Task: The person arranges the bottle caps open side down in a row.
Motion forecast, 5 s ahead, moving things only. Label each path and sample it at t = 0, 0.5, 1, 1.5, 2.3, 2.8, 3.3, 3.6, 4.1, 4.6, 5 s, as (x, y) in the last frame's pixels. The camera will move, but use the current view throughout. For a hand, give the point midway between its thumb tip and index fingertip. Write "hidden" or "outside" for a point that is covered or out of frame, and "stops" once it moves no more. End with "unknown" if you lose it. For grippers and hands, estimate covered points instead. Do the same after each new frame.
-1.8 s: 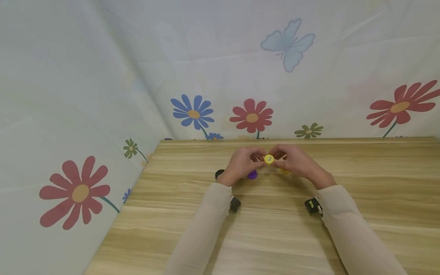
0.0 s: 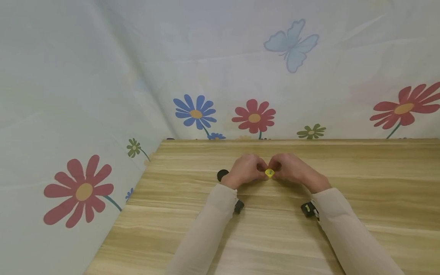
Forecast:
orange bottle cap: (288, 170) (288, 170) (288, 170) (288, 170) (288, 169) (287, 168) (288, 162) (289, 158) (288, 157) (287, 157) (289, 160)
left hand: (263, 172) (267, 166) (278, 164) (282, 166) (281, 169) (281, 168) (281, 161) (282, 158) (281, 156) (281, 157) (281, 161)
right hand: (265, 172) (271, 165) (281, 163) (284, 164) (283, 168) (283, 167) (284, 162) (284, 160) (283, 156) (284, 156) (284, 161)

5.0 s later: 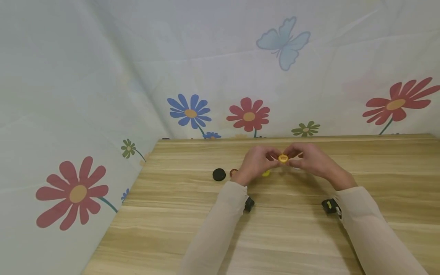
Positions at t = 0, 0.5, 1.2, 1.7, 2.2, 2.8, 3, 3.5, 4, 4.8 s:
orange bottle cap: (283, 158) (282, 164) (281, 170) stops
white bottle cap: (297, 165) (297, 165) (297, 165) (297, 165) (297, 165) (297, 165) (298, 163) (296, 160) (294, 156) (296, 154)
left hand: (276, 159) (274, 165) (274, 170) (273, 170) (282, 158) (288, 159) (288, 161) (288, 160) (285, 156) (287, 152)
right hand: (279, 159) (278, 166) (277, 171) (277, 171) (285, 161) (293, 160) (293, 161) (291, 159) (290, 155) (291, 152)

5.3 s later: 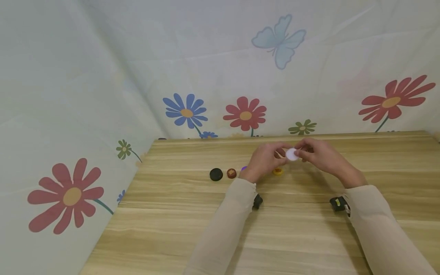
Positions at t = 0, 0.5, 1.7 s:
white bottle cap: (291, 154) (293, 158) (292, 171)
left hand: (284, 154) (286, 159) (285, 170)
right hand: (287, 151) (287, 160) (287, 172)

